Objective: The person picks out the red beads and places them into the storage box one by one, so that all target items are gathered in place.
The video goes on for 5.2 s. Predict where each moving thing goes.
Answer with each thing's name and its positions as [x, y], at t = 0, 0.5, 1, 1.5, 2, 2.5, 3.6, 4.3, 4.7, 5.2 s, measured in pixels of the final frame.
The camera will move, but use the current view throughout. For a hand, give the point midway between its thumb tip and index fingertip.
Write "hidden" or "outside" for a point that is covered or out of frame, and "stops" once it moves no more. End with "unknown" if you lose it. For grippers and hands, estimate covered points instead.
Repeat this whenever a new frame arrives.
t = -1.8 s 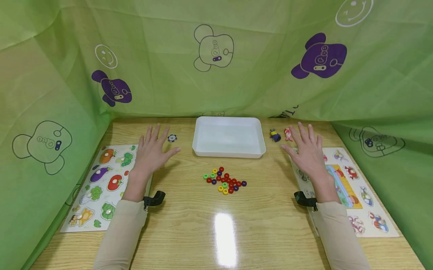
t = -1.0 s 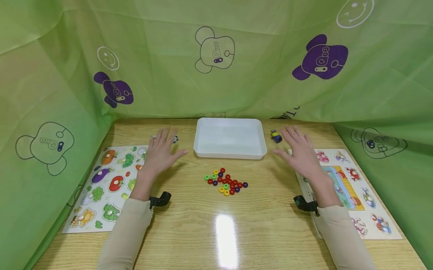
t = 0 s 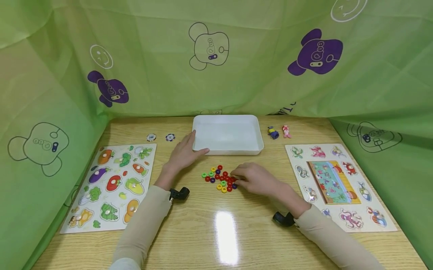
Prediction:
red bead: [232, 175] [233, 171] [233, 167] [238, 140] [241, 132] stops
red bead: [238, 181] [238, 181] [238, 181] [238, 181] [238, 181] [238, 181] [238, 181] [236, 179] [236, 177] [235, 154]
right hand: [237, 179] [234, 181] [235, 169] [240, 142] [244, 133] [245, 134] [238, 154] [238, 182] [239, 180] [236, 158]

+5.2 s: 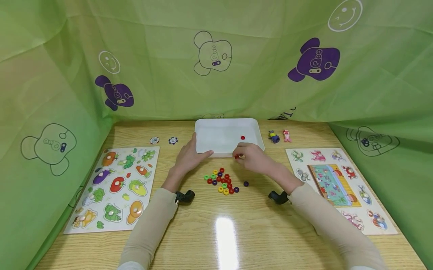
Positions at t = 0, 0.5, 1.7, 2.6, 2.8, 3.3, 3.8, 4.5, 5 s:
red bead: [237, 157] [238, 138] stops
red bead: [227, 176] [227, 176] [227, 176] [227, 176] [227, 176] [226, 177] [228, 151] [231, 135] [232, 136]
right hand: [238, 160] [239, 140] [241, 141] [229, 175] [229, 179] [228, 179] [230, 153] [234, 137] [235, 137]

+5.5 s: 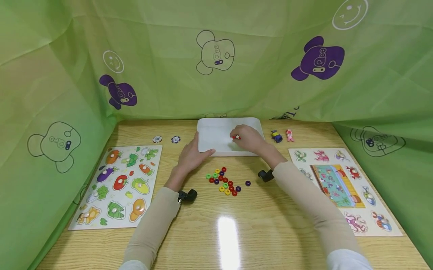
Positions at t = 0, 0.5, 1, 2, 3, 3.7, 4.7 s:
red bead: [224, 169] [224, 169] [223, 169] [242, 139] stops
right hand: [235, 140] [228, 160] [226, 172] [244, 140] [247, 139] [234, 160] [226, 178]

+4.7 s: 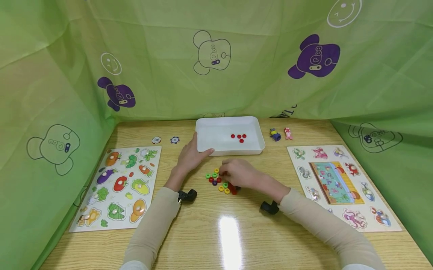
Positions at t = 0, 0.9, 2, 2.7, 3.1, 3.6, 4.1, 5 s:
red bead: [230, 182] [230, 182] [230, 182] [230, 182] [230, 183] [230, 183] [228, 161] [232, 138]
right hand: [225, 177] [238, 143] [238, 140] [231, 162] [229, 181] [232, 185] [230, 164] [238, 140]

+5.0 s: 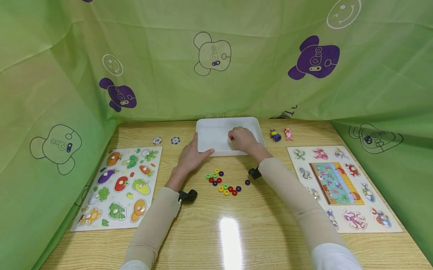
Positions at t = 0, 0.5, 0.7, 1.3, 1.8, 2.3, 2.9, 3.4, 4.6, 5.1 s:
red bead: [230, 189] [230, 189] [230, 189] [230, 189] [230, 187] [231, 179] [243, 140] stops
right hand: [238, 141] [238, 143] [236, 147] [230, 180] [230, 189] [233, 182] [246, 144] [250, 140] [243, 167] [240, 195]

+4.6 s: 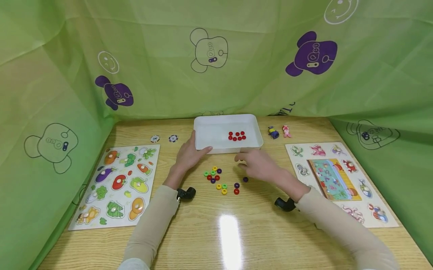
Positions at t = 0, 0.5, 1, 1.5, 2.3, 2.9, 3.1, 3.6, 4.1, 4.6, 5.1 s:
red bead: [236, 191] [235, 190] [234, 187] [227, 153] [223, 137] [224, 139] [224, 140] [224, 140] [224, 140] [224, 140] hidden
red bead: [217, 178] [217, 178] [217, 178] [217, 178] [217, 178] [217, 178] [217, 178] [217, 178] [216, 177] [216, 177] [220, 146]
right hand: [241, 165] [238, 192] [237, 190] [228, 155] [228, 140] [227, 143] [227, 145] [223, 163] [220, 181] [219, 180] [222, 149]

